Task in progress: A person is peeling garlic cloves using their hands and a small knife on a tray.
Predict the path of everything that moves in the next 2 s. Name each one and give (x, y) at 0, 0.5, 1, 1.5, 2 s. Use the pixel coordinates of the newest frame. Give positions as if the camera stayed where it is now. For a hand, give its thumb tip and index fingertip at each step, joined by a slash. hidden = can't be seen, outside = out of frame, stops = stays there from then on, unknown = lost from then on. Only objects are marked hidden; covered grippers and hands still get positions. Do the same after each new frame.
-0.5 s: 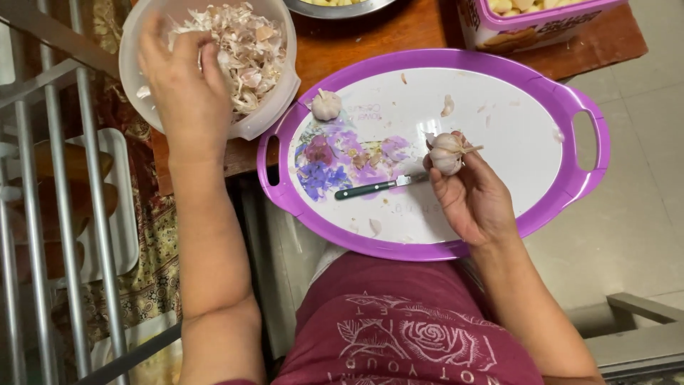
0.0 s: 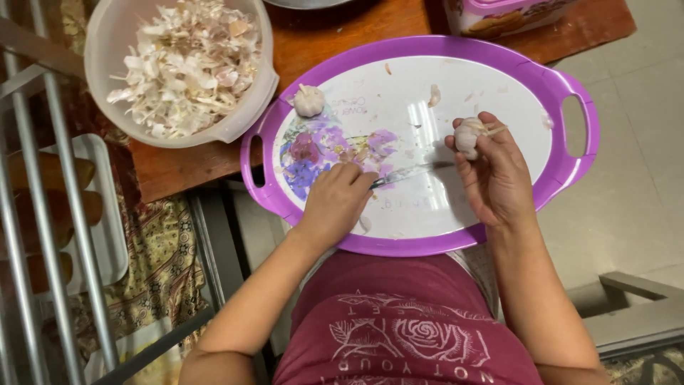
garlic bulb with dry stem: (470, 137) (483, 136) (481, 153) (478, 152) (467, 145)
small knife with dark handle: (393, 178) (414, 182) (401, 194) stops
left hand: (369, 192)/(372, 179) (383, 209)/(389, 194) (377, 212)/(384, 205) (381, 216)/(386, 208) (376, 216)/(389, 214)
right hand: (481, 141)/(481, 116) (479, 156)/(483, 112) (454, 178)/(471, 131) (452, 176)/(463, 135) (446, 162)/(459, 126)

